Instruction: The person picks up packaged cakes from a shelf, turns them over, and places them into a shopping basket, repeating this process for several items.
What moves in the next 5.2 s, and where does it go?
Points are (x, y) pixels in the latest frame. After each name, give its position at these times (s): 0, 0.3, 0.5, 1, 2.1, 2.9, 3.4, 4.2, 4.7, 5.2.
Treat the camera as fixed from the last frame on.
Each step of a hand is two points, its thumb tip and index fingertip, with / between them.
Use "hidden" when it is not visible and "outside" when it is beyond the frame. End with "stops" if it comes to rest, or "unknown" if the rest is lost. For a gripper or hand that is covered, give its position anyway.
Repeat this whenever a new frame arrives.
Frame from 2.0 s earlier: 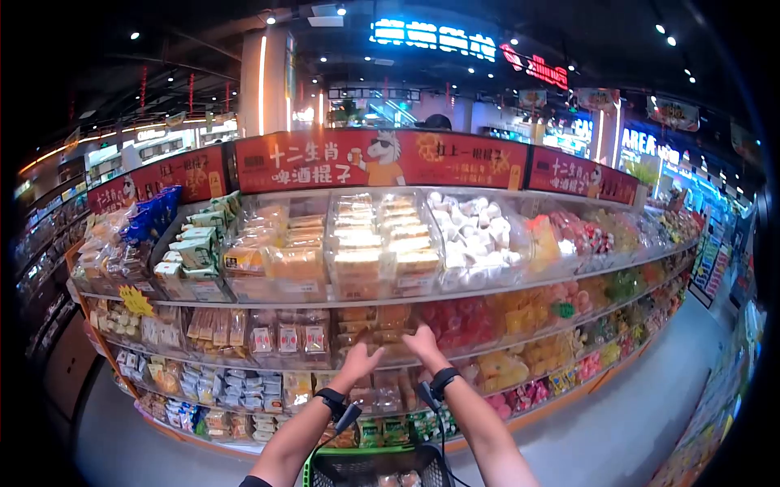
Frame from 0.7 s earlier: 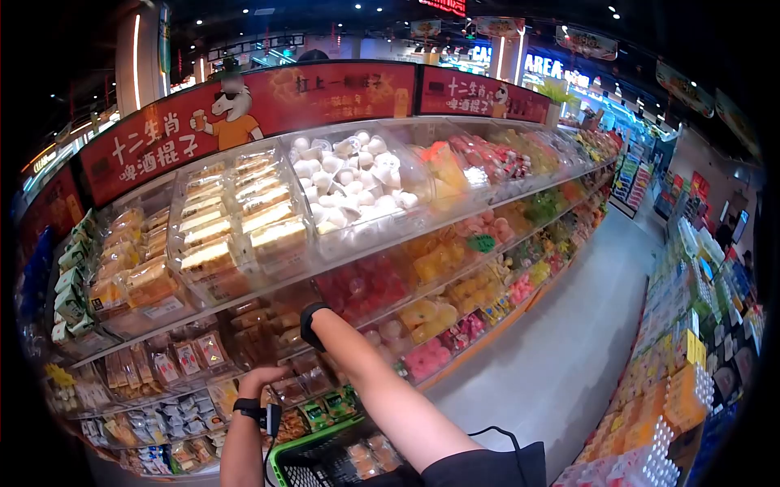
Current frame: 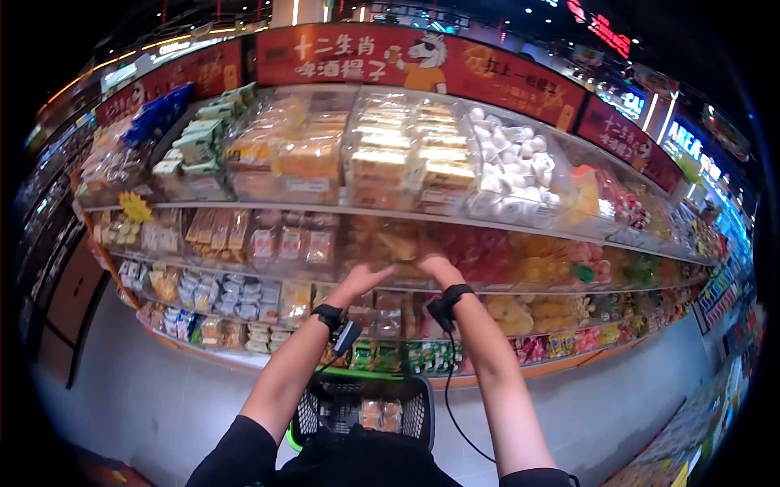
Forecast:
orange cake in clear wrapper: (397, 245) (394, 266) (393, 271) (397, 274) (390, 362) (388, 434) (395, 405) stops
left hand: (393, 273)/(378, 251) (395, 278)/(390, 272) (393, 282)/(390, 276) (383, 271)/(385, 265) (374, 346)/(370, 357) (386, 428)/(380, 436) (391, 404)/(389, 409) (382, 402)/(382, 407) (379, 384)/(376, 382) (366, 289)/(363, 278)
right hand: (403, 262)/(416, 230) (404, 288)/(406, 249) (402, 290)/(405, 252) (400, 280)/(408, 267) (411, 345)/(402, 352) (395, 434)/(400, 434) (398, 408)/(402, 408) (400, 410)/(399, 412) (394, 396)/(394, 396) (395, 260)/(406, 250)

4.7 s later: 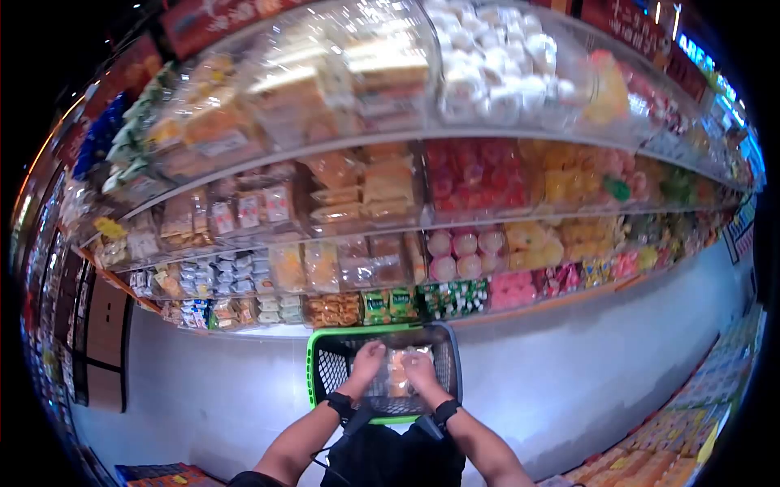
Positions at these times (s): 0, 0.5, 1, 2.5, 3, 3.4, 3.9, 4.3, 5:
orange cake in clear wrapper: hidden hidden hidden (361, 282) (371, 304) (385, 312) (391, 309) (385, 311) (383, 316)
left hand: (383, 347)/(383, 343) (329, 246)/(327, 232) (308, 227)/(306, 216) (339, 288)/(349, 279) (354, 303)/(371, 303) (371, 313)/(386, 306) (371, 300)/(390, 305) (356, 297)/(391, 304) (358, 310)/(379, 313)
right hand: (402, 359)/(404, 358) (356, 203)/(370, 187) (316, 180)/(317, 149) (389, 265)/(372, 272) (377, 306)/(379, 306) (385, 323)/(402, 308) (410, 301)/(413, 301) (404, 300)/(401, 298) (405, 302)/(398, 300)

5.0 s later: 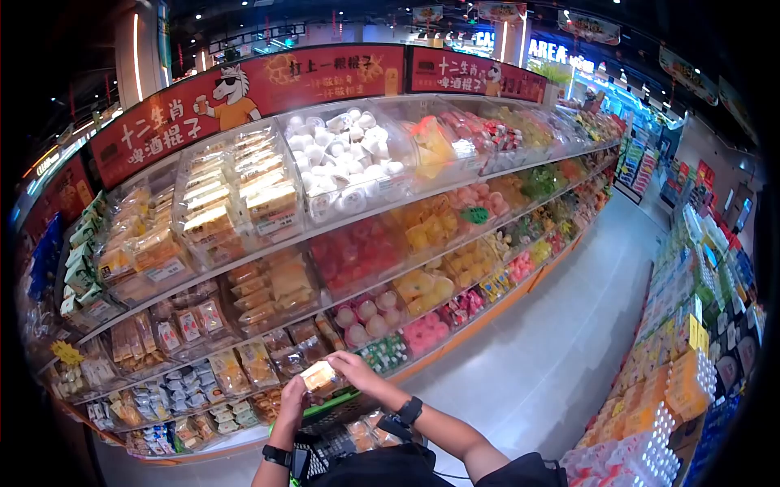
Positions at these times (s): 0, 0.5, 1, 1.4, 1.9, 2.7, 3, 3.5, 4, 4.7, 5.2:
orange cake in clear wrapper: (318, 376) (319, 375) (319, 379) (320, 389) (319, 393) (363, 450) (380, 448) (389, 444) stops
left hand: (299, 376)/(315, 376) (300, 379)/(310, 382) (286, 377)/(306, 381) (296, 381)/(309, 386) (297, 386)/(308, 387) (345, 447)/(349, 449) (372, 450)/(376, 449) (389, 449)/(389, 446) (386, 443)/(384, 439) (372, 441)/(371, 438) (355, 440)/(354, 438)
right hand: (330, 360)/(325, 361) (329, 358)/(326, 366) (319, 370)/(320, 368) (320, 379)/(326, 389) (319, 385)/(318, 388) (366, 439)/(367, 437) (382, 441)/(389, 441) (389, 438)/(395, 435) (386, 441)/(384, 438) (383, 430)/(384, 431) (356, 445)/(354, 445)

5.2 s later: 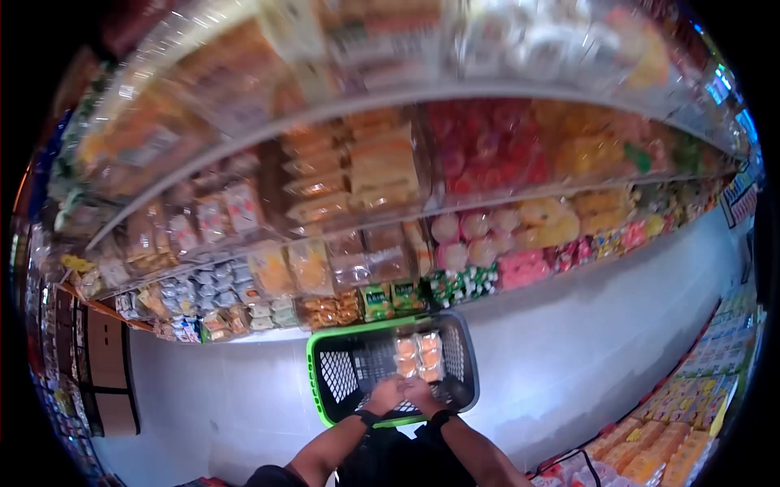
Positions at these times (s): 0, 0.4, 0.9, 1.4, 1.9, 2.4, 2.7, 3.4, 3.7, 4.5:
orange cake in clear wrapper: (383, 164) (383, 164) (373, 173) (370, 165) (359, 240) (338, 280) (381, 324) (431, 376) (427, 379) (432, 357)
left hand: (403, 387)/(403, 381) (356, 297)/(355, 285) (373, 227)/(363, 203) (367, 227)/(373, 223) (357, 278)/(328, 220) (285, 281)/(329, 273) (346, 312)/(368, 318) (427, 377)/(420, 369) (426, 379)/(424, 380) (428, 356)/(430, 357)
right hand: (401, 387)/(399, 386) (402, 298)/(401, 294) (391, 177)/(380, 129) (378, 182)/(388, 145) (364, 293)/(372, 249) (348, 297)/(350, 271) (398, 342)/(394, 334) (437, 381)/(442, 370) (426, 381)/(433, 377) (432, 360)/(440, 352)

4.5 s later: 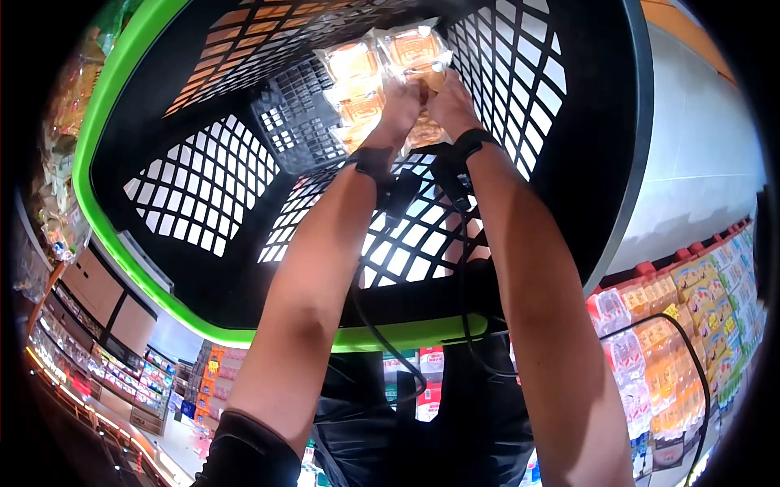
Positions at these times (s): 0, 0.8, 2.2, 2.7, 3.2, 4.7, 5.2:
orange cake in clear wrapper: (424, 88) (425, 91) (421, 107) stops
left hand: (414, 84)/(420, 87) (408, 123)/(387, 114) unknown
right hand: (424, 94)/(447, 75) (437, 109)/(460, 96) unknown

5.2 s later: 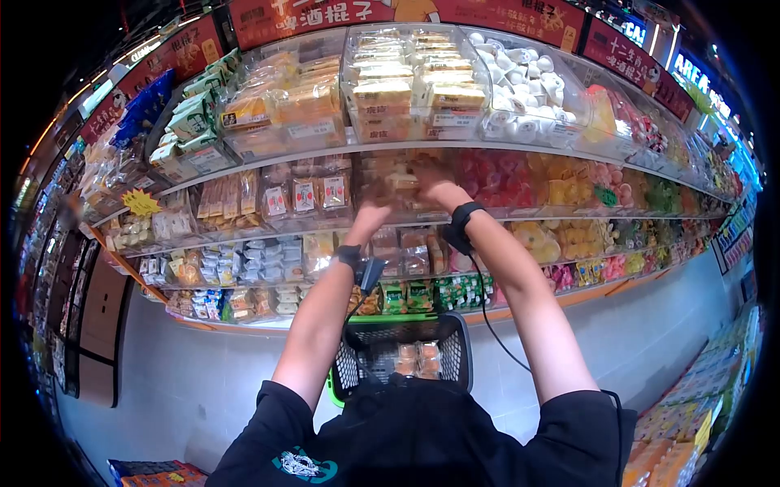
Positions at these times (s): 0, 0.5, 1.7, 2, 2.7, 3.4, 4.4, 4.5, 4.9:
orange cake in clear wrapper: (401, 181) (404, 194) (409, 275) (408, 283) (414, 273) (425, 255) (419, 298) (404, 300) (366, 308)
left hand: (398, 202)/(381, 180) (400, 204)/(388, 182) (370, 265)/(382, 270) (370, 259)/(372, 242) (366, 252)/(386, 247) (397, 258)/(390, 270) (411, 306)/(405, 282) (394, 305)/(390, 286) (362, 315)/(354, 301)
right hand: (413, 194)/(411, 165) (419, 202)/(420, 175) (431, 274)/(432, 251) (433, 267)/(430, 252) (449, 250)/(436, 247) (467, 246)/(442, 267) (463, 283)/(468, 260) (577, 257)/(612, 211) unknown

